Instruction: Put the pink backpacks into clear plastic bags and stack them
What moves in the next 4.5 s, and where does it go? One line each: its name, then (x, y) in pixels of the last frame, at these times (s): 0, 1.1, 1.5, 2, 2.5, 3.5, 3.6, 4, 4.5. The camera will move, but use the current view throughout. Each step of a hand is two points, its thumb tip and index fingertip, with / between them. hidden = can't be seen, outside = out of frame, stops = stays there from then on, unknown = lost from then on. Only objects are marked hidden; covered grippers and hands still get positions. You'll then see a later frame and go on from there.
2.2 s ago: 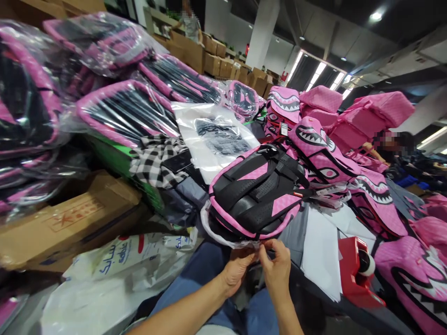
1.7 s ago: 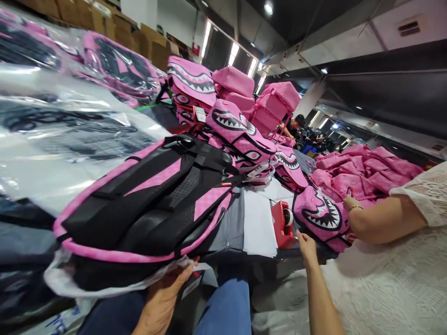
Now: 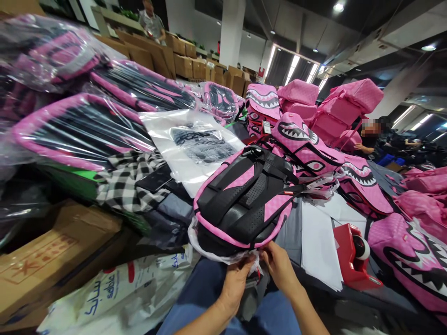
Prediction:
pink and black backpack: (244, 200) (264, 213) (271, 203) (261, 199) (265, 191) (263, 194) (264, 195) (266, 204) (273, 200)
left hand: (255, 255)/(253, 250) (241, 225)/(244, 218) (272, 172)/(263, 168) (238, 175)/(236, 171) (245, 153)/(239, 152) (240, 146)/(229, 151) (250, 147)/(238, 150) (261, 157)/(253, 154) (294, 181)/(307, 176)

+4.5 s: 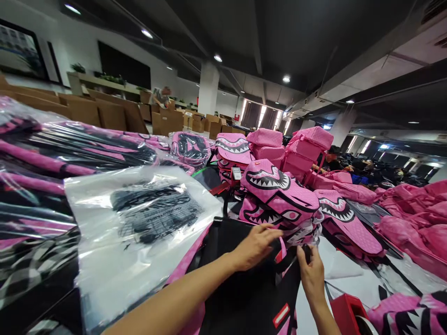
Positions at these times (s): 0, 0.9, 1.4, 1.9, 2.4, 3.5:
pink and black backpack: (243, 287) (225, 301) (230, 282) outside (240, 295) (236, 318)
left hand: (269, 247)/(282, 236) (218, 318)/(214, 310) (230, 241)/(234, 226) (224, 264)/(226, 259) (236, 228)/(234, 229) (236, 311)/(242, 281)
right hand: (296, 243)/(299, 246) (258, 229)/(267, 227) (261, 245)/(261, 233) (262, 265)/(255, 260) (260, 235)/(254, 231) outside/(214, 331)

